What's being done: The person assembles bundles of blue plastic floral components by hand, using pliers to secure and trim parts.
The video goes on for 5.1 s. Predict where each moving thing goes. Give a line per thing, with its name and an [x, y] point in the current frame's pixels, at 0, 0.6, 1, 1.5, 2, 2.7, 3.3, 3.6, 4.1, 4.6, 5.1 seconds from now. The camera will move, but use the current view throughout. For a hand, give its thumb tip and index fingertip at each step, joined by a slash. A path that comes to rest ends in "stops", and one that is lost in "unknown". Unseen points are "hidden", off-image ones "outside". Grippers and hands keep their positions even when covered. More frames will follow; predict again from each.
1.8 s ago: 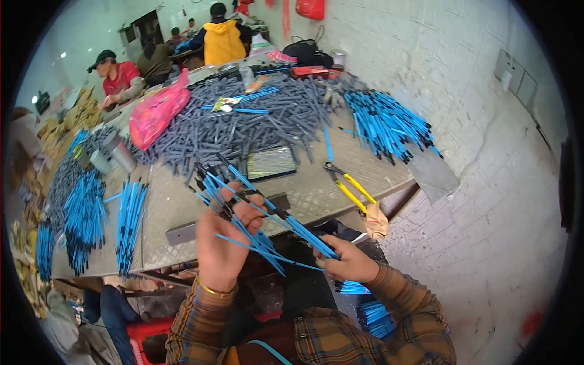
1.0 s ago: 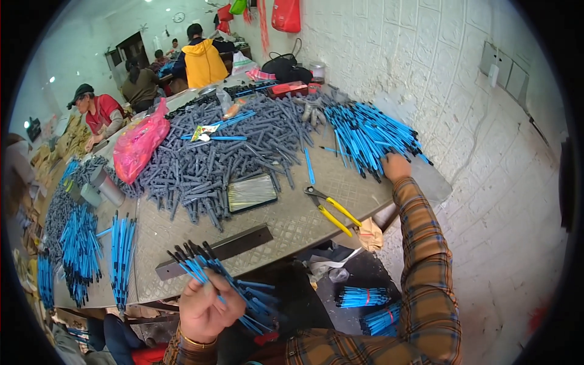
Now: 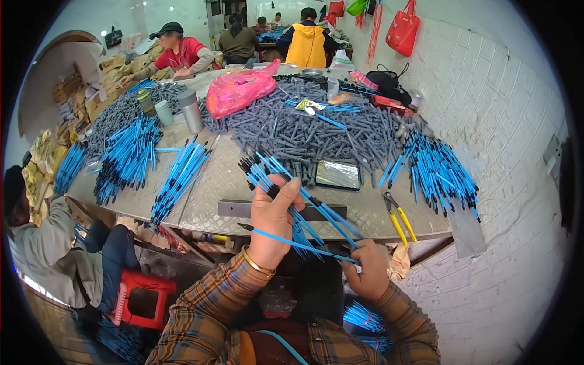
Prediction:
bundle of blue plastic ribs with black tips: [283, 203] [284, 202] [291, 213] [278, 213] [268, 200] [269, 208] [285, 215] [272, 197] [257, 196] [239, 232] [208, 297]
left hand: [292, 184]/[284, 179] [287, 192]/[285, 182] [277, 214]/[287, 202] [276, 205]/[291, 196] [251, 172]/[272, 163] [256, 189]/[260, 181] [275, 220]/[285, 200] [282, 186]/[281, 170] [266, 182]/[261, 177] [230, 246]/[240, 230] [192, 272]/[210, 248]
right hand: [348, 258]/[356, 255] [363, 251]/[361, 247] [397, 172]/[398, 181] [412, 165]/[408, 171] [332, 250]/[333, 249] [334, 251]/[335, 237] [418, 178]/[420, 185] [362, 227]/[366, 231] [310, 277]/[313, 268] [306, 279]/[305, 257] [259, 298]/[243, 244]

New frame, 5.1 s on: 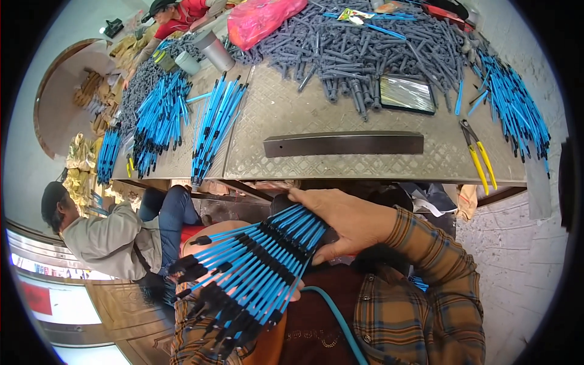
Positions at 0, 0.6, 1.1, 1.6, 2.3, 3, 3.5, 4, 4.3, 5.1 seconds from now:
bundle of blue plastic ribs with black tips: [255, 269] [270, 237] [318, 183] [316, 188] [309, 167] [306, 164] [310, 166] [311, 166] [312, 166] [314, 171]
thin metal wire: hidden hidden hidden hidden hidden [319, 145] [320, 147] [324, 148] [322, 154] [315, 160]
left hand: [232, 246]/[251, 212] [264, 232]/[290, 204] [319, 228]/[337, 205] [327, 220]/[338, 201] [322, 184]/[328, 171] [317, 178]/[322, 167] [320, 180]/[326, 168] [321, 180]/[327, 170] [325, 184]/[331, 171] [326, 187]/[333, 174]
right hand: [318, 260]/[297, 193] [332, 218]/[297, 182] [413, 95]/[415, 91] [407, 89]/[410, 87] [393, 87]/[395, 88] [349, 154]/[340, 142] [349, 155]/[339, 144] [351, 150]/[343, 143] [350, 157]/[341, 148] [344, 166]/[334, 157]

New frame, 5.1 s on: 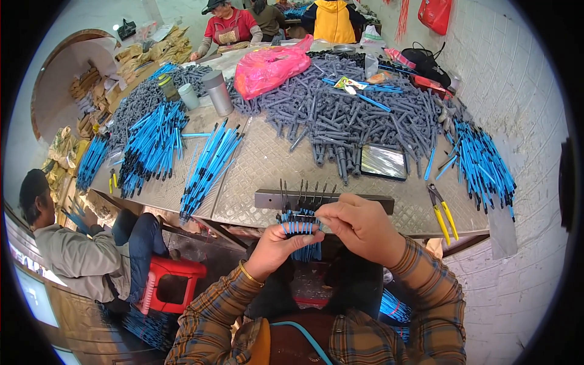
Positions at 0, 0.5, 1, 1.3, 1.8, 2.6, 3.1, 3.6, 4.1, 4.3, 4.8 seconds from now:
thin metal wire: [308, 216] [308, 218] [306, 219] [304, 221] [313, 221] [310, 230] [301, 235] [288, 237] [290, 238] stops
left hand: [310, 239]/[317, 228] [308, 238]/[318, 228] [307, 238]/[318, 226] [310, 244]/[322, 229] [313, 242]/[322, 234] [310, 246]/[320, 238] [311, 249]/[321, 241] [311, 252]/[320, 245] stops
right hand: [331, 222]/[324, 215] [328, 226]/[319, 218] [327, 224]/[318, 217] [321, 226]/[316, 218] [328, 227]/[330, 216] [340, 223]/[333, 215] [335, 224]/[325, 214] [328, 230]/[315, 221] [322, 231]/[310, 217] stops

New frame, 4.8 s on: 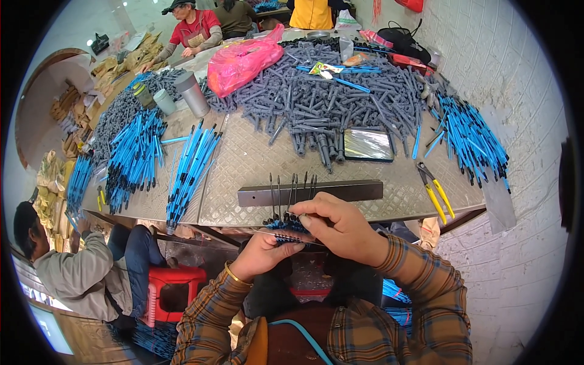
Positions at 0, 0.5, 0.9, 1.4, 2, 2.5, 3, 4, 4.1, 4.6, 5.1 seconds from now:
thin metal wire: [281, 235] [281, 235] [283, 236] [293, 242] [286, 235] [288, 235] [292, 237] [299, 241] [299, 241] [299, 242] [301, 233]
right hand: [308, 223]/[297, 211] [306, 219]/[294, 206] [305, 225]/[295, 206] [309, 225]/[293, 210] [307, 222]/[294, 215] [305, 221]/[293, 212] [301, 223]/[291, 211] [299, 228]/[287, 220] [299, 228]/[287, 220] [292, 225]/[287, 216] [287, 218]/[282, 209]

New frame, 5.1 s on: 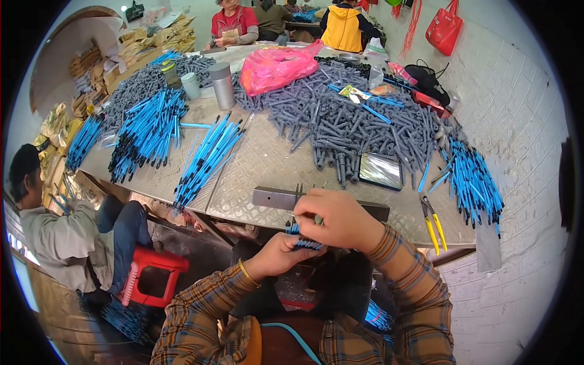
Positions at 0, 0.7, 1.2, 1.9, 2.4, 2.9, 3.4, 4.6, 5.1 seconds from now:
thin metal wire: [308, 241] [303, 237] [301, 237] [301, 236] [302, 237] [299, 236] hidden [298, 233] [298, 233]
left hand: [314, 255]/[322, 249] [308, 254]/[318, 248] [305, 252]/[315, 246] [304, 255]/[315, 247] [306, 255]/[317, 249] [305, 252]/[315, 245] [315, 250]/[322, 243] [304, 248]/[315, 242] unknown
right hand: [303, 223]/[301, 214] [329, 230]/[329, 225] [328, 226]/[328, 222] [380, 170]/[382, 169] [385, 168]/[387, 169] [383, 166]/[384, 165] [386, 169]/[384, 166] [355, 204]/[349, 196] [348, 202]/[342, 194]

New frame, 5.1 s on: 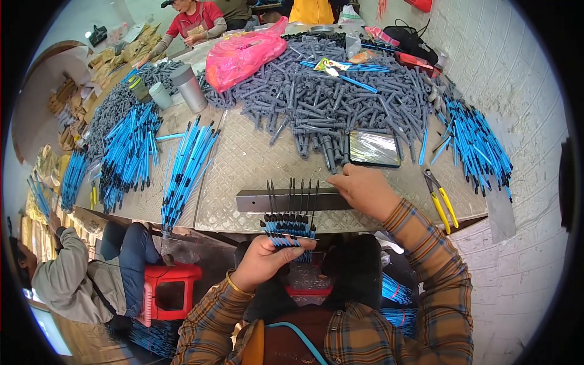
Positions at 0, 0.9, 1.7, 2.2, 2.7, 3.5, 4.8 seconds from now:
thin metal wire: [290, 236] [291, 235] [290, 235] [290, 234] [291, 235] hidden [277, 240]
thin metal wire: [320, 181] [325, 181] [317, 182] [314, 180] [316, 181] [292, 182] [277, 195]
right hand: [342, 188]/[335, 181] [348, 189]/[340, 181] [337, 186]/[330, 180] [337, 185]/[328, 178] [337, 186]/[329, 179] [314, 186]/[308, 181] [299, 196]/[293, 183]

